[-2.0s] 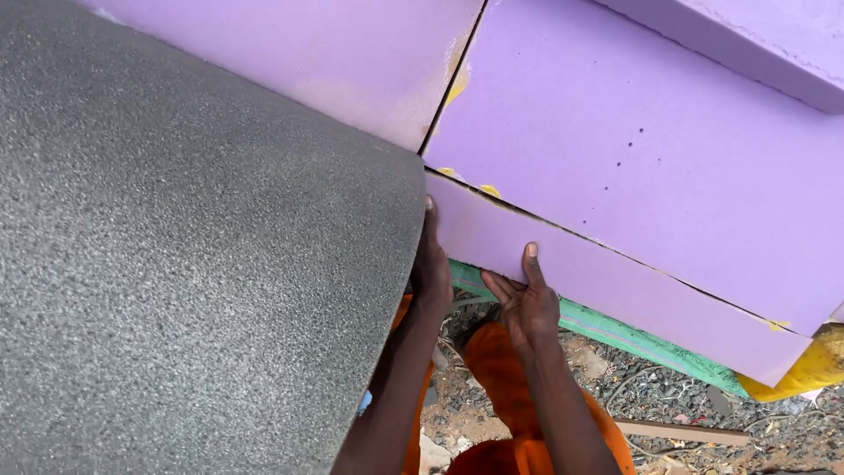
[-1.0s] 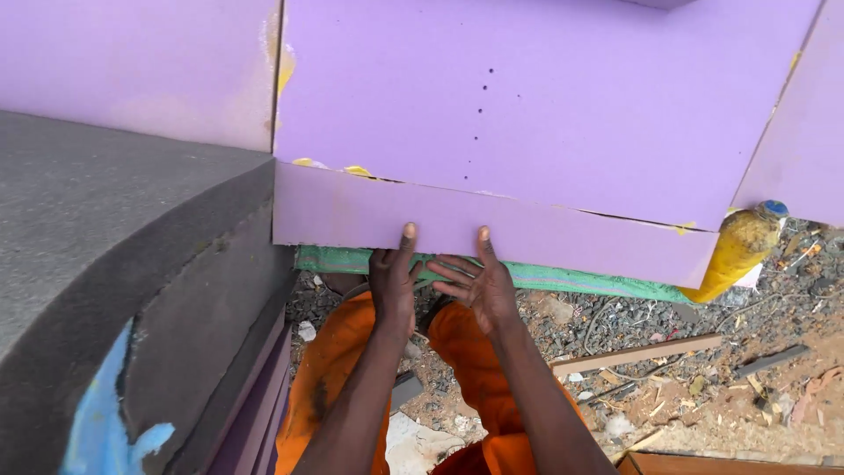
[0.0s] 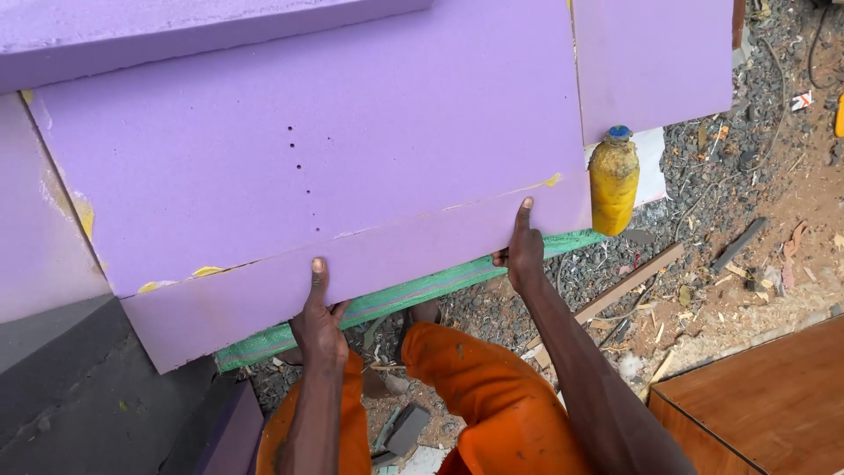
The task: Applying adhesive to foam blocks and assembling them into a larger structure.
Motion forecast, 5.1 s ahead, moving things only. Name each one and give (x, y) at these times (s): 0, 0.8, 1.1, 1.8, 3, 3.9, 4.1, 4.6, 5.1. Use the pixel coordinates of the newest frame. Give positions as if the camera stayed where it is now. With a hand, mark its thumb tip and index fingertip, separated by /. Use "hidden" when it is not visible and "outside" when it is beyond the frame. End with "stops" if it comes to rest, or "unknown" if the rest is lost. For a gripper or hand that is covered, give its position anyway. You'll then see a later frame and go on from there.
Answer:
dull purple foam strip: (376, 257) (403, 249) (395, 239) (372, 252) (434, 243) stops
yellow glue bottle: (613, 182) (613, 182) (613, 182) (613, 182) (499, 390) (531, 318) (500, 336) (504, 334) (536, 319)
left hand: (320, 267)/(312, 275) (252, 273)/(285, 293) (259, 274)/(294, 295) (231, 336)/(240, 337) (534, 378)/(500, 376) (424, 167)/(386, 119) stops
right hand: (529, 199)/(509, 232) (434, 270)/(446, 293) (419, 261)/(436, 285) (583, 235)/(628, 220) (496, 455)/(533, 371) (575, 332)/(552, 328) (537, 340)/(513, 336) (540, 339)/(515, 341) (584, 331)/(547, 332)

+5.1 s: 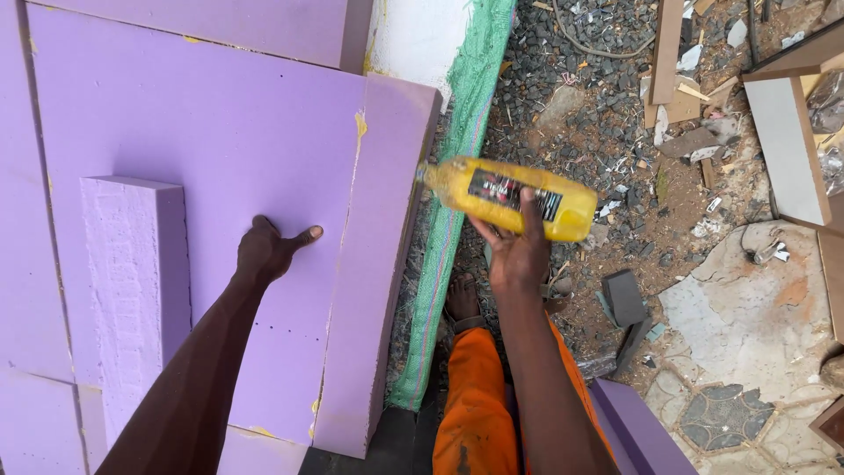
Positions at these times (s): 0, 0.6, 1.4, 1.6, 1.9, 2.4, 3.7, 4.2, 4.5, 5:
yellow glue bottle: (510, 198) (517, 138) (487, 254) (473, 279) (490, 249) (486, 240) (436, 377) (424, 380) (408, 432) (436, 357)
right hand: (525, 182)/(529, 196) (528, 134)/(534, 149) (498, 246)/(511, 252) (481, 275)/(501, 277) (499, 241)/(511, 253) (489, 227)/(510, 238) (452, 362)/(476, 349) (436, 376)/(466, 364) (424, 410)/(447, 398) (449, 351)/(473, 346)

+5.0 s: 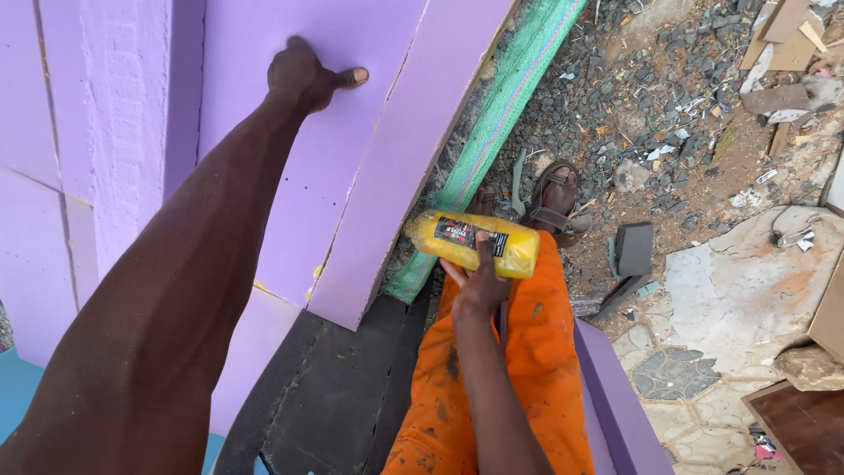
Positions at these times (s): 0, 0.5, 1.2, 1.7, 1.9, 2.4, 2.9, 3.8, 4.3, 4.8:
yellow glue bottle: (475, 243) (498, 213) (525, 170) (620, 43) (504, 190) (493, 234) (430, 283) outside outside outside
left hand: (369, 75)/(308, 65) (367, 73)/(307, 63) (372, 74)/(307, 58) (376, 74)/(311, 62) (375, 76)/(312, 65) (371, 75)/(310, 67) (374, 77)/(314, 67) (377, 73)/(319, 68) (378, 77)/(321, 75) (389, 86)/(335, 81)
right hand: (480, 245)/(499, 249) (497, 215)/(519, 219) (507, 181)/(544, 165) (586, 45)/(644, 39) (486, 190)/(527, 177) (477, 247)/(505, 231) (421, 288)/(442, 267) outside outside outside

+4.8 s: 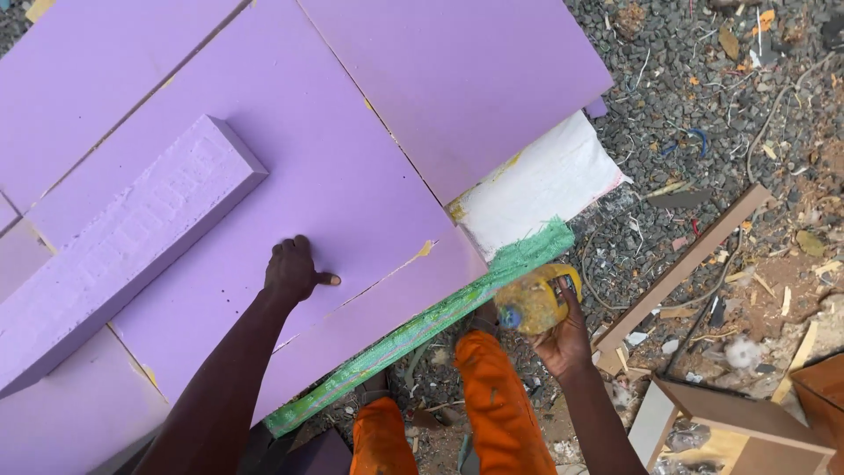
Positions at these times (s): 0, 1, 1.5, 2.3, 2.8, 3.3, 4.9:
yellow glue bottle: (538, 298) (504, 220) stops
long light purple foam strip: (119, 257) (119, 257) (143, 331) (363, 424) (357, 359) (380, 322) (172, 192)
left hand: (337, 279)/(302, 255) (316, 353)/(295, 357) outside (281, 459)/(303, 443) (265, 452)/(295, 434) outside/(301, 441) outside
right hand: (558, 271)/(540, 281) (163, 280)/(123, 226) (173, 361)/(180, 295) (412, 424)/(402, 369) (450, 355)/(432, 320) (463, 333)/(436, 302) unknown

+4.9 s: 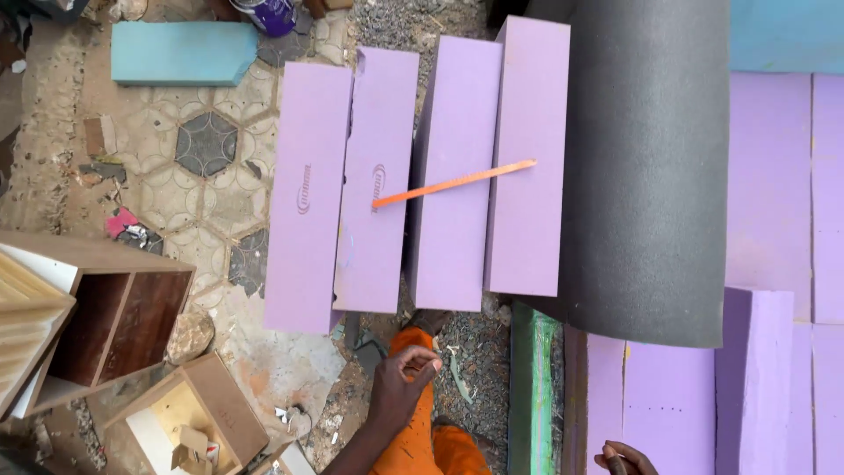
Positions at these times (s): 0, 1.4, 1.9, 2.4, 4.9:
orange hacksaw blade: (454, 183) (567, 428) outside outside outside

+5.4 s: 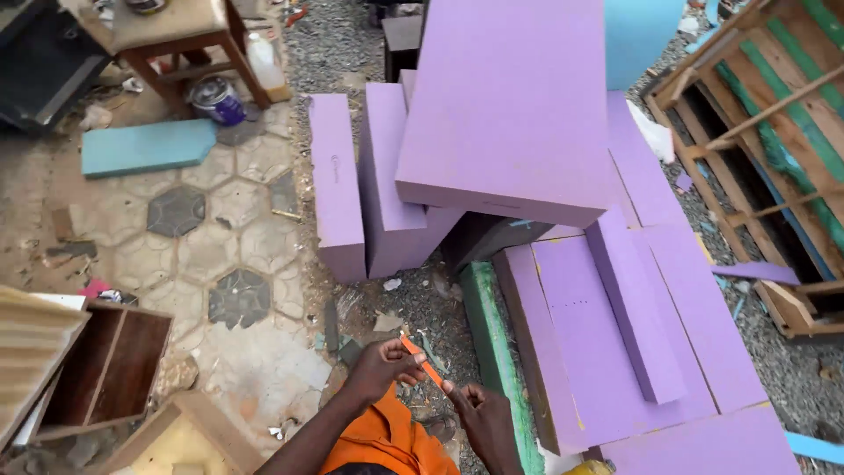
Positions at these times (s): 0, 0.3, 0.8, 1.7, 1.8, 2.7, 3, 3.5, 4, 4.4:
orange hacksaw blade: (423, 363) (336, 362) (126, 378) (26, 208) (27, 205) outside outside outside outside outside
left hand: (423, 353)/(419, 354) (331, 347)/(331, 352) (133, 378)/(135, 380) outside outside outside outside outside outside outside
right hand: (444, 380)/(462, 417) (354, 368)/(348, 405) (132, 389)/(147, 409) (77, 196)/(107, 206) (81, 191)/(103, 199) (21, 182)/(46, 197) (8, 185)/(31, 199) outside outside outside

